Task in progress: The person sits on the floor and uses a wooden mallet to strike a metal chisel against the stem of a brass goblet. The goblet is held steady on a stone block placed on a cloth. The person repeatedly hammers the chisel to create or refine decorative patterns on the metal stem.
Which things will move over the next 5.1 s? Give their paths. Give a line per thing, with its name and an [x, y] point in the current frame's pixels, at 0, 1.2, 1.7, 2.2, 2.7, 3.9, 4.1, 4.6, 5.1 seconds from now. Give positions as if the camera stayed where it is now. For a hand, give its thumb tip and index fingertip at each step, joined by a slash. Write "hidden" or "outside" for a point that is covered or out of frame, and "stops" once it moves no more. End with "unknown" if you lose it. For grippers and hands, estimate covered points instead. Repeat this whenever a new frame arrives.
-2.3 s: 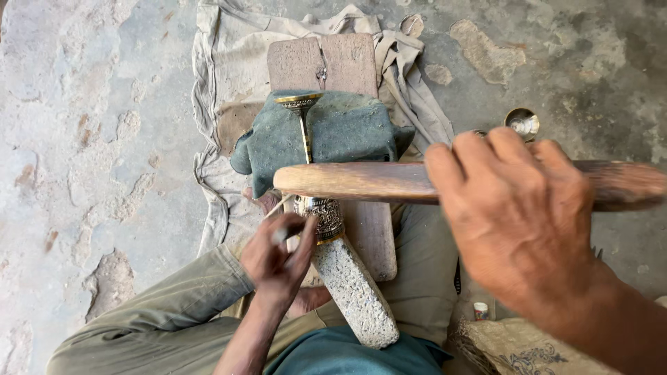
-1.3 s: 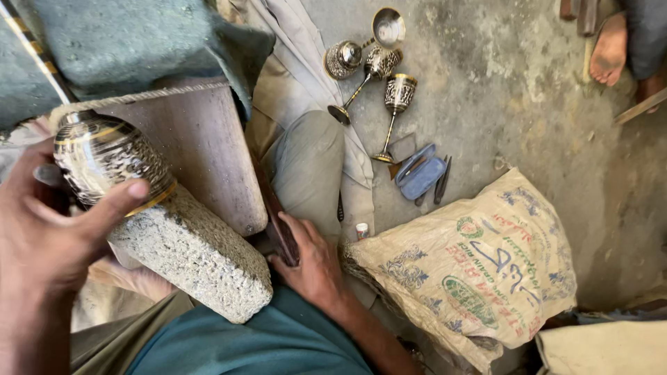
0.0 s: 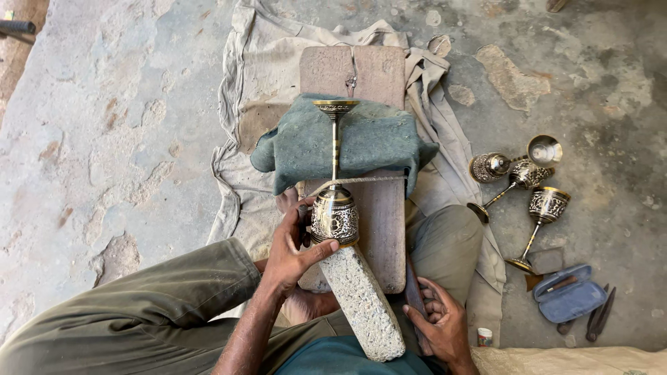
wooden mallet stick: [416, 304] [509, 279] [554, 259] [514, 267] [501, 288] [481, 304] [487, 309] [513, 319] [528, 297]
metal chisel: hidden [333, 193] [367, 207] [375, 214] [375, 217] [385, 230] [381, 230] [383, 233] [380, 211]
engraved brass goblet: [335, 193] [333, 169] stops
left hand: [338, 245]/[317, 200] [341, 213]/[342, 189] [357, 212]/[386, 195] [359, 221]/[390, 205] [362, 230]/[396, 206] [366, 240]/[404, 222] [364, 240]/[402, 223] [365, 241]/[402, 226] [367, 223]/[401, 203]
right hand: [408, 309]/[419, 279] [449, 319]/[468, 283] [473, 309]/[499, 269] [475, 306]/[504, 277] [476, 325]/[499, 301] [461, 338]/[486, 303] [471, 337]/[497, 318] [456, 330]/[489, 300] [472, 325]/[497, 303]

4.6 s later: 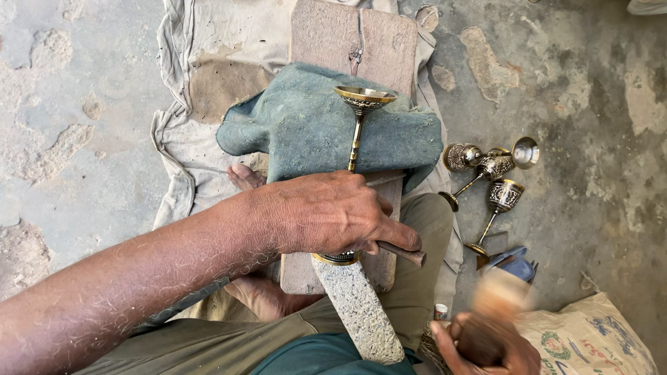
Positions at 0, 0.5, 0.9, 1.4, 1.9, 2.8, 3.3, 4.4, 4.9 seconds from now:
wooden mallet stick: [492, 316] [498, 290] [536, 320] [476, 259] [487, 173] [463, 149] [463, 192] [513, 143] [481, 204]
metal chisel: [398, 250] [396, 225] [396, 224] [329, 185] [325, 187] [333, 187] [335, 193] [324, 193] [347, 202]
left hand: [378, 258]/[419, 243] [380, 238]/[421, 218] [387, 237]/[420, 215] [346, 209]/[321, 199] [343, 212]/[324, 183] [343, 210]/[332, 185] [343, 208]/[330, 189] [341, 216]/[331, 189] [352, 227]/[348, 198]
right hand: [437, 324]/[470, 298] [448, 315]/[469, 294] [471, 298]/[483, 284] [450, 285]/[461, 243] [533, 219]/[529, 138] [505, 212]/[494, 144] [514, 215]/[501, 149] [503, 211]/[518, 162] [508, 246]/[520, 204]

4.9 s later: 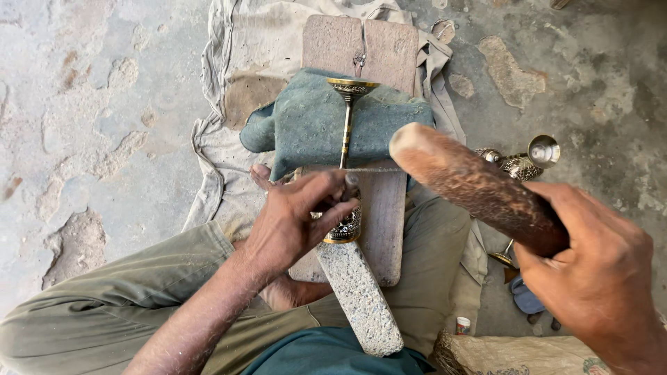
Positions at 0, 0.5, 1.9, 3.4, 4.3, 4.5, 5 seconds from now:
wooden mallet stick: [488, 194] [467, 202] [511, 182] [471, 190] [511, 180] [486, 207] [460, 210]
metal chisel: [348, 187] [352, 192] [363, 193] [362, 185] [365, 192] [362, 188] [367, 194]
left hand: [353, 211]/[348, 183] [356, 214]/[356, 177] [357, 213]/[367, 179] [361, 209]/[365, 177] [368, 214]/[354, 198] [367, 211]/[356, 189] [365, 215]/[365, 190]
right hand: [519, 237]/[529, 191] [510, 237]/[515, 190] [496, 234]/[508, 191] [509, 238]/[505, 200] [478, 248]/[500, 209] [485, 249]/[515, 192] [478, 247]/[490, 190]

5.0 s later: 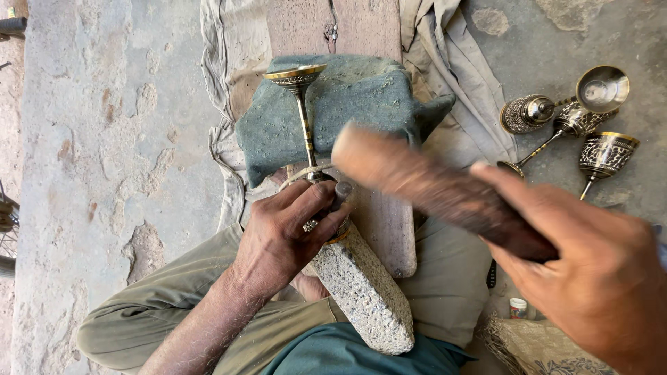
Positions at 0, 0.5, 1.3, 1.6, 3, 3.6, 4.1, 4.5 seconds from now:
wooden mallet stick: [459, 198] [477, 208] [482, 200] [474, 185] [487, 238] [473, 190] [396, 200] [416, 202]
metal chisel: [340, 197] [355, 198] [334, 268] [348, 271] [297, 205] [308, 208] hidden hidden
left hand: [342, 219]/[336, 193] [343, 219]/[345, 196] [341, 294]/[333, 278] [348, 276]/[339, 282] [315, 224]/[308, 206] [328, 214]/[302, 193] [330, 219]/[309, 194] [336, 221]/[314, 195]
right hand: [487, 241]/[492, 170] [501, 253]/[512, 191] [458, 233]/[473, 212] [450, 216]/[464, 197] [459, 240]/[475, 219] [541, 246]/[536, 181] [486, 225]/[461, 173] [503, 223]/[480, 170]

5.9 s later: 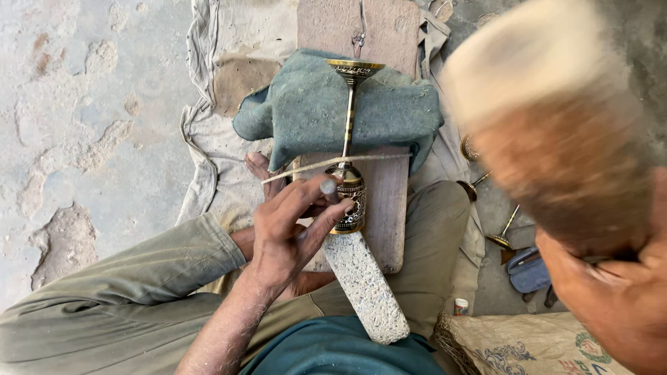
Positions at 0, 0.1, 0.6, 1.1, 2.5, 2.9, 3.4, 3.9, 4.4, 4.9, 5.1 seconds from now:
wooden mallet stick: [563, 141] [492, 167] [451, 193] [445, 184] [468, 194] [477, 200] [502, 137] [493, 157] [469, 201] [467, 205] [508, 163]
metal chisel: [330, 192] [326, 188] [331, 188] [335, 188] [349, 190] [348, 185] [348, 179] [353, 185] [365, 186] [362, 193] [367, 186]
left hand: [344, 210]/[332, 182] [344, 208]/[329, 178] [345, 207]/[330, 174] [345, 209]/[337, 175] [351, 216]/[349, 176] [350, 214]/[350, 179] [352, 208]/[347, 168] [356, 211]/[351, 172] [358, 212]/[366, 174] stops
right hand: [527, 231]/[524, 172] [531, 225]/[532, 166] [526, 237]/[514, 169] [505, 226]/[500, 170] [522, 227]/[518, 177] [530, 232]/[526, 186] [521, 203]/[526, 160] [519, 213]/[526, 171] [516, 237]/[517, 199] [515, 240]/[521, 199] [517, 229]/[523, 195]

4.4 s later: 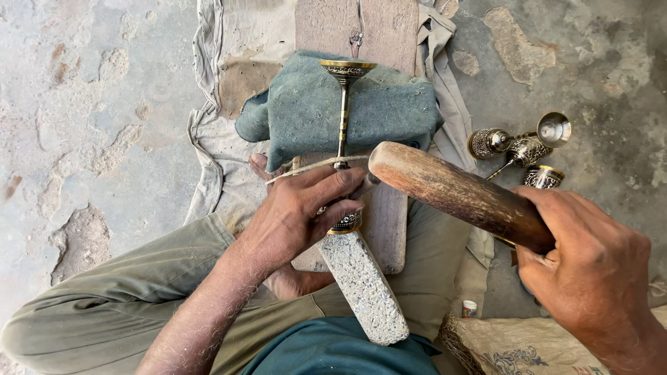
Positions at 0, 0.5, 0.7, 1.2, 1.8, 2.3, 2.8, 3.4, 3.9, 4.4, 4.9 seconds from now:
wooden mallet stick: [474, 200] [472, 204] [515, 160] [570, 235] [427, 212] hidden hidden [596, 259] [523, 270] [480, 261] [537, 282]
metal chisel: [364, 185] [361, 192] [366, 185] [275, 172] [283, 161] [347, 162] [321, 165] [368, 180] [384, 202] stops
left hand: [357, 212]/[365, 173] [355, 213]/[361, 179] [358, 210]/[363, 175] [308, 197]/[291, 171] [297, 176]/[285, 157] [345, 190]/[340, 167] [334, 192]/[322, 179] [360, 202]/[374, 167] [362, 216]/[384, 191] [366, 218]/[391, 192] [369, 222]/[397, 195]
right hand: [523, 237]/[524, 198] [522, 241]/[529, 198] [524, 229]/[531, 194] [465, 242]/[487, 222] [369, 207]/[381, 206] [333, 198]/[344, 189] [370, 189]/[381, 177] [473, 300]/[502, 257] [483, 314]/[518, 275] [488, 308]/[522, 271] [493, 313]/[526, 277]

